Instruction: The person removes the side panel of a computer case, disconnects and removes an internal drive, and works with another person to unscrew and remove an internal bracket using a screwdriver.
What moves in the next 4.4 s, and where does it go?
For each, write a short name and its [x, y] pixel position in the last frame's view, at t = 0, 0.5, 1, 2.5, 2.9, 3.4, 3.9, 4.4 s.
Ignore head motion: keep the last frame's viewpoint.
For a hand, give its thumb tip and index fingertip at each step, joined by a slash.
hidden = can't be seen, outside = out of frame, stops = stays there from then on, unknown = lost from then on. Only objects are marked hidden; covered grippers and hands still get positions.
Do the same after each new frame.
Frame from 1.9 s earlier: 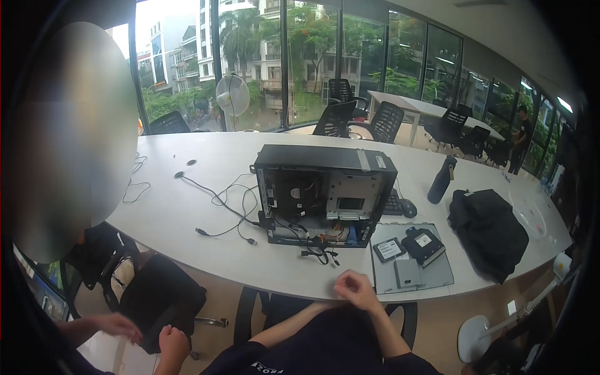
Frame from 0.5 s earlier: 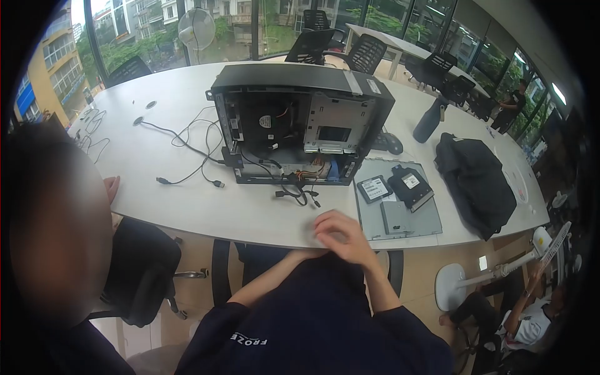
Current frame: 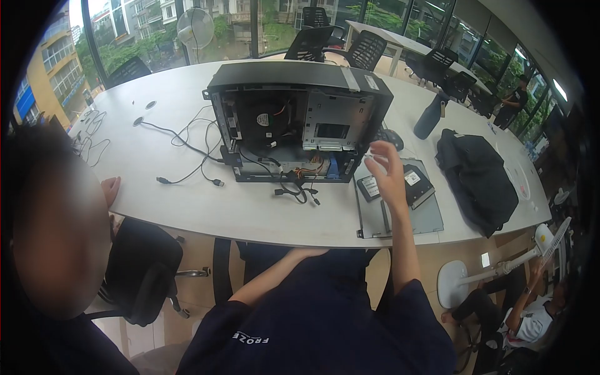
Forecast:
open black computer case: [295, 124] [296, 122] [299, 121] [296, 123] [298, 123] [296, 120] [295, 110] [296, 110]
left hand: [334, 240]/[337, 231] [332, 242]/[335, 231] [332, 240]/[336, 231] [335, 239]/[338, 231] [335, 240]/[337, 234] [338, 241]/[340, 230] [332, 241]/[334, 233] [337, 270]/[340, 262]
right hand: [367, 160]/[373, 146] [355, 124]/[356, 114] [353, 125]/[358, 110] [353, 129]/[355, 120] [370, 96]/[381, 76] [356, 73]/[366, 62] [341, 71]/[353, 59] [342, 72]/[354, 58]

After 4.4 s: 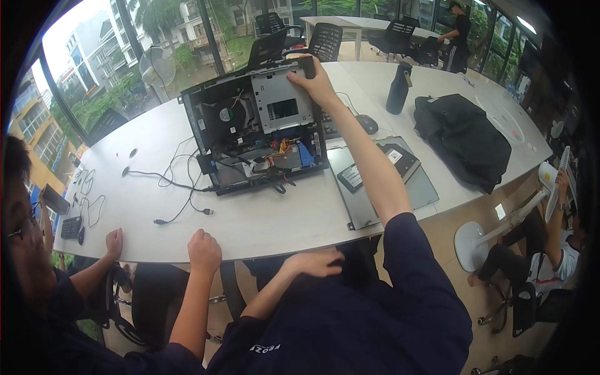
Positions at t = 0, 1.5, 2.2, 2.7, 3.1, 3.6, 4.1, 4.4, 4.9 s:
left hand: [339, 266]/[342, 257] [279, 140]/[270, 143] [276, 140]/[270, 146] [274, 138]/[271, 141] [275, 139]/[270, 142] [275, 139]/[271, 144] [276, 140]/[271, 145] [278, 141]/[272, 147] [360, 270]/[357, 269]

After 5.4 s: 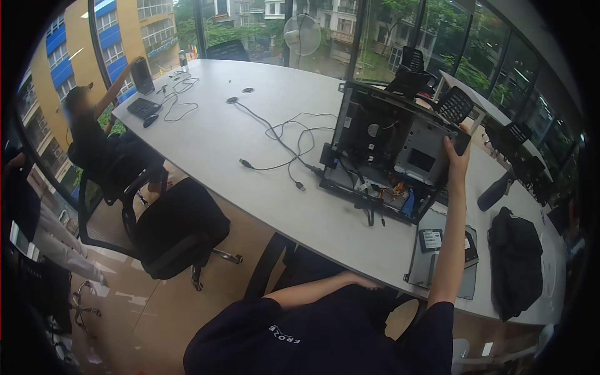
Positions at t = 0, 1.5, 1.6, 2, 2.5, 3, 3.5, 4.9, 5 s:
left hand: [386, 283]/[378, 286] [387, 285]/[388, 284] [387, 285]/[388, 285] [386, 286]/[384, 288] [381, 223]/[387, 226] [408, 203]/[409, 209] stops
right hand: [447, 137]/[459, 124] [451, 157]/[467, 139] [452, 157]/[468, 139] [451, 158]/[468, 139] [445, 137]/[457, 124] stops

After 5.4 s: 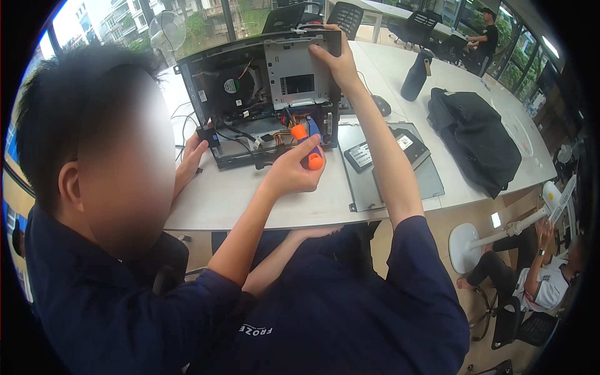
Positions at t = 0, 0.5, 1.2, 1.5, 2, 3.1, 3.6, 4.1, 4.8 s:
left hand: [304, 133]/[308, 139] [293, 132]/[299, 141] [301, 151]/[296, 143] [297, 149]/[305, 133] [305, 158]/[310, 140] [321, 146]/[311, 135] [323, 152]/[305, 156] [313, 155]/[304, 154] [327, 156]/[314, 143]
right hand: [311, 49]/[322, 29] [312, 48]/[324, 26] [311, 47]/[322, 26] [312, 47]/[323, 26] [311, 48]/[325, 28] [324, 37]/[325, 27] stops

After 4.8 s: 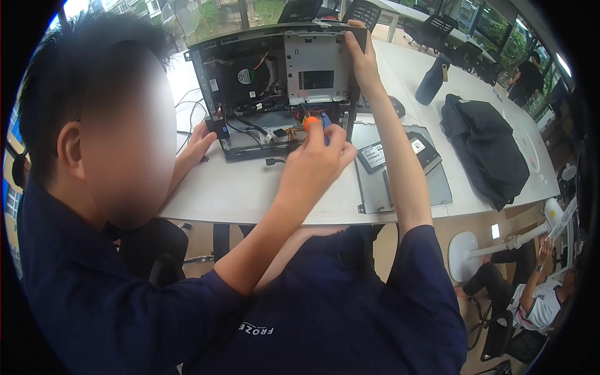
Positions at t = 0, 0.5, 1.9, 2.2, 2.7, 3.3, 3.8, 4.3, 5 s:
left hand: [342, 157]/[330, 141] [338, 144]/[319, 141] [327, 174]/[319, 170] [349, 238]/[348, 233] [333, 118]/[323, 96] [364, 249]/[364, 248] [358, 234]/[357, 236] [313, 137]/[318, 133] [358, 234]/[356, 237]
right hand: [347, 34]/[348, 23] [347, 34]/[348, 23] [336, 46]/[350, 22] [335, 50]/[352, 22] [338, 50]/[355, 21] [367, 34]/[357, 22] stops

